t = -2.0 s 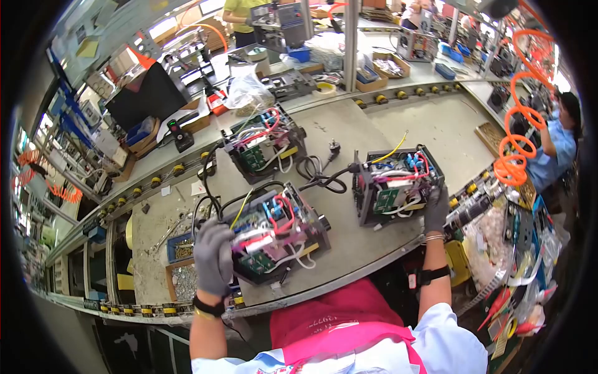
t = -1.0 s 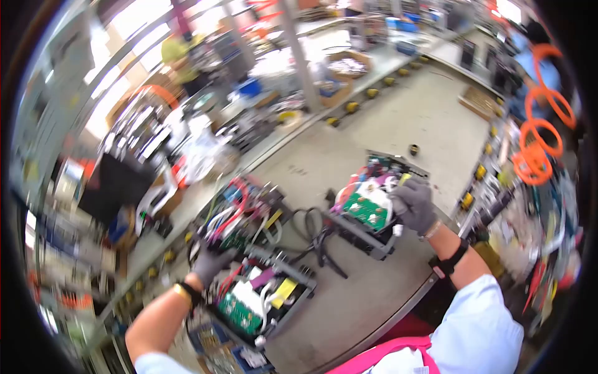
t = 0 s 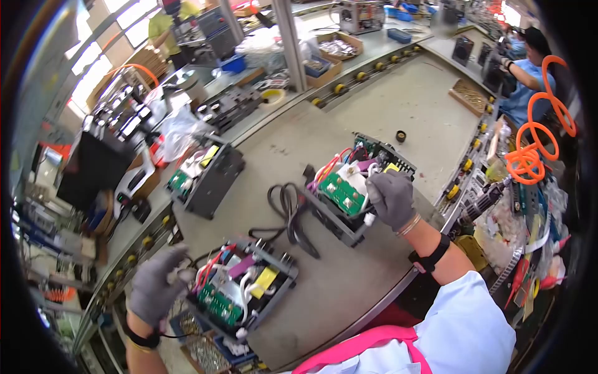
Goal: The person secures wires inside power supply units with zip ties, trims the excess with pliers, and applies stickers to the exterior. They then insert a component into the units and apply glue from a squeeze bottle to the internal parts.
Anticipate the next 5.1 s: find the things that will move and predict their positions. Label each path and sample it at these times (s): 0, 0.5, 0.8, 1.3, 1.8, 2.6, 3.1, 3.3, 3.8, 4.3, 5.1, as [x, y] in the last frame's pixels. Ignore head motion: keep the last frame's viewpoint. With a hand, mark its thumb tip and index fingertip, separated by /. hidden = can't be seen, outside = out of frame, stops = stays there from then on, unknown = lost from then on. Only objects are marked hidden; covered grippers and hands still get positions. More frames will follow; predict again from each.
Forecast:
open grey power supply unit: [241, 288] [249, 287] [260, 293] [260, 293] [260, 293] [244, 306] [239, 293] [241, 291] [240, 287] [239, 285] [244, 281]
open grey power supply unit: [360, 189] [329, 185] [336, 185] stops
silver label sticker: hidden hidden hidden [517, 316] [527, 310] [274, 314] [276, 314] [276, 313] [276, 311] [271, 304] hidden
left hand: [190, 273]/[186, 247] [265, 316]/[257, 310] [266, 316]/[256, 306] [258, 307]/[239, 295] [257, 304]/[234, 290] [273, 347]/[240, 335] [271, 327]/[232, 314] [270, 326]/[232, 313] [269, 322]/[233, 311] [262, 314]/[230, 308] [256, 323]/[230, 310]
right hand: [368, 186]/[369, 184] [393, 219]/[396, 193] [526, 257]/[528, 246] [527, 313]/[524, 322] [526, 311]/[524, 313] [280, 317]/[277, 309] [278, 310]/[278, 302] [278, 309]/[278, 302] [277, 306]/[276, 299] [271, 306]/[278, 299] [355, 287]/[353, 279]

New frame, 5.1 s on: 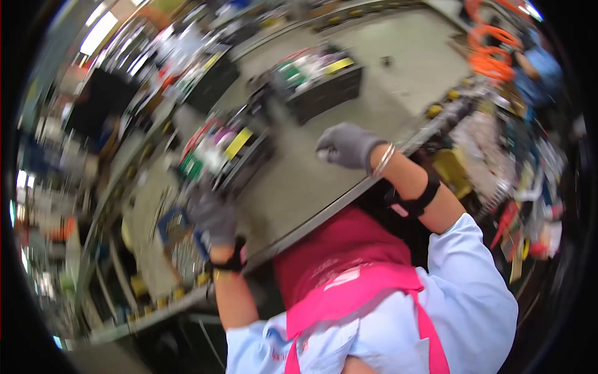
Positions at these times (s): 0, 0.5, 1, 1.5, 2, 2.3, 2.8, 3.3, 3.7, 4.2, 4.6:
orange and green handled pliers: [519, 236] [519, 236] [519, 236] [519, 236] [521, 240] [523, 240] [526, 240] [530, 240] [556, 193] [533, 165] [533, 165]
right hand: [322, 156]/[323, 153] [530, 171]/[530, 169] [520, 235]/[523, 232] [522, 236]/[524, 238] [517, 228]/[524, 229] [521, 224]/[533, 223] [512, 230]/[520, 228] [516, 243]/[520, 244] [532, 200]/[541, 189] [509, 242]/[516, 222] [504, 247]/[514, 227]

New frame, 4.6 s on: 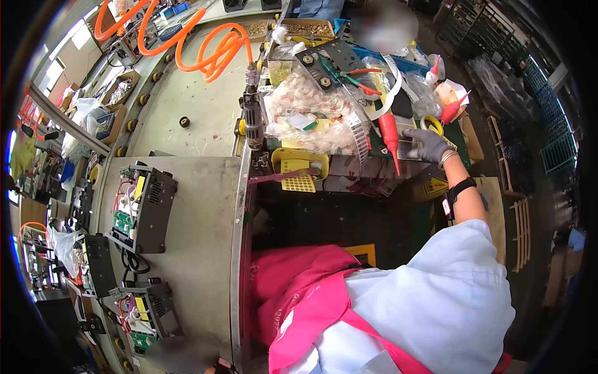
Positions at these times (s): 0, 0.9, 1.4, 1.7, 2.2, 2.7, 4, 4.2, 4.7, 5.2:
yellow backing sheet of silver labels: [407, 136] [448, 97] [192, 325] [206, 369] [189, 336] [205, 338] [220, 369] [209, 364] [234, 342] [239, 338]
silver label sticker: hidden hidden hidden hidden hidden hidden [163, 353] [172, 317] [159, 221] [158, 217]
left hand: [171, 333]/[146, 340] [164, 341]/[143, 348] [175, 338]/[178, 308] [192, 353]/[182, 342] [191, 334]/[177, 324] [203, 328]/[180, 316] [184, 350]/[185, 329] [178, 345]/[183, 319] [198, 323]/[212, 312] [200, 319]/[210, 310]
right hand: [412, 156]/[404, 131] [455, 69]/[458, 67] [254, 357]/[240, 362] outside [162, 312]/[139, 309] [188, 317]/[170, 315] [184, 336]/[161, 325] [172, 304]/[171, 296] [157, 214]/[160, 216] [156, 210]/[160, 213]

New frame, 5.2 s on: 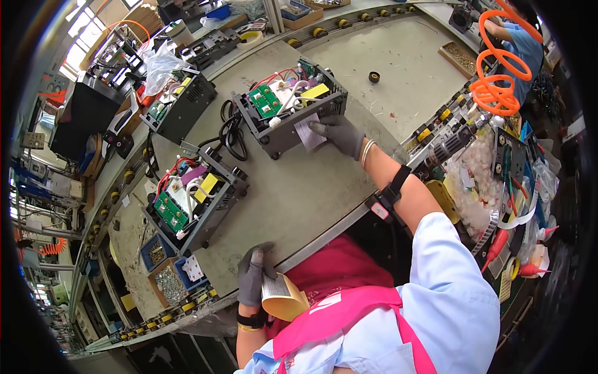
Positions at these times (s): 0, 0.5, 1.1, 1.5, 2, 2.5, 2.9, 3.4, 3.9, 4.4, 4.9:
yellow backing sheet of silver labels: [283, 297] [284, 296] [283, 298] [288, 285] [254, 278] [258, 290] [255, 288] [255, 285] [250, 282] [242, 309] [237, 290]
silver label sticker: hidden hidden hidden hidden hidden hidden hidden hidden hidden [209, 250] [236, 151]
left hand: [259, 250]/[271, 247] [259, 249]/[271, 247] [260, 251]/[272, 247] [265, 255]/[265, 240] [254, 272]/[243, 256] [253, 275]/[236, 264] [249, 274]/[232, 265] [249, 275]/[231, 265] [242, 284]/[210, 264] [218, 275]/[233, 251] [211, 242]/[205, 226]
right hand: [310, 125]/[306, 128] [308, 123]/[305, 126] [315, 140]/[316, 141] [284, 234]/[270, 226] [254, 266]/[231, 253] [248, 275]/[224, 259] [247, 276]/[219, 262] [255, 268]/[222, 256] [241, 241]/[235, 237] [230, 268]/[220, 246] [246, 153]/[241, 143]

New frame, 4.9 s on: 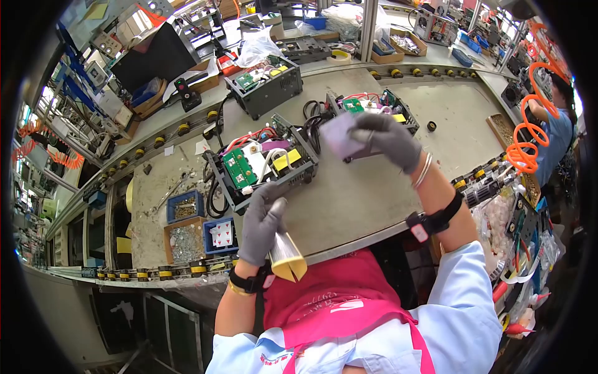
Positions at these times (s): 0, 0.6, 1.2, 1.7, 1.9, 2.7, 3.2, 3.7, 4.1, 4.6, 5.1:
open grey power supply unit: [262, 165] [262, 172] [256, 211] stops
open grey power supply unit: [372, 117] [371, 133] [364, 184] [364, 184] [364, 184] [364, 184] [364, 184] [364, 184] [364, 184] [383, 185] [377, 157]
open grey power supply unit: [264, 85] [264, 85] [264, 85] [264, 85] [264, 85] [264, 85] [264, 85] [264, 83] [285, 112] [302, 118] [302, 118]
yellow backing sheet of silver labels: [287, 257] [288, 247] [268, 276] [274, 256] hidden hidden hidden [281, 258] [293, 261] [294, 270] [381, 243]
silver label sticker: [342, 136] [341, 141] [303, 47] [279, 101] [279, 99] [279, 99] [277, 96] hidden hidden hidden hidden
left hand: [284, 204]/[279, 189] [276, 202]/[269, 196] [257, 253]/[255, 243] [256, 250]/[248, 248] [255, 252]/[247, 251] [256, 253]/[246, 254] [255, 251]/[248, 252] [258, 247]/[250, 245] [275, 241]/[269, 238] [272, 239]/[266, 236] [362, 287]/[345, 242]
right hand: [352, 139]/[347, 131] [358, 166]/[339, 125] [309, 53]/[305, 51] [281, 96]/[281, 99] [282, 95]/[282, 96] [281, 92]/[281, 95] [280, 98]/[281, 101] [276, 90]/[261, 82] [294, 129]/[283, 120] [379, 221]/[382, 200] [403, 237]/[403, 216]

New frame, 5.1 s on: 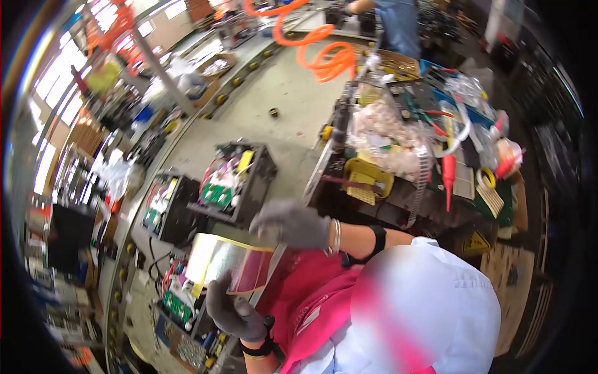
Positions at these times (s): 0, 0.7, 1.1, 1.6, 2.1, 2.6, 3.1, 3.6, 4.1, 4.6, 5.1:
yellow backing sheet of silver labels: [229, 264] [481, 153] [456, 138] [450, 141] stops
small green and white card: hidden [383, 141] [383, 141] [383, 141] [384, 142] [369, 122] [222, 320] [156, 351] stops
left hand: [245, 302]/[214, 280] [333, 250]/[316, 230] [330, 252]/[322, 234] [324, 258]/[317, 241] [303, 270]/[295, 260] [303, 265]/[293, 252] [215, 320]/[208, 315] [174, 372]/[166, 369] [211, 334]/[201, 325] [263, 301]/[262, 290] [257, 246]/[284, 240]
right hand: [263, 238]/[249, 224] [484, 162]/[489, 159] [456, 156]/[463, 150] [441, 143]/[441, 130] [382, 141]/[382, 137] [373, 125]/[372, 120] [310, 185]/[302, 175] [392, 153]/[378, 138] [385, 142]/[382, 138] [385, 123]/[386, 118] [293, 262]/[279, 264]

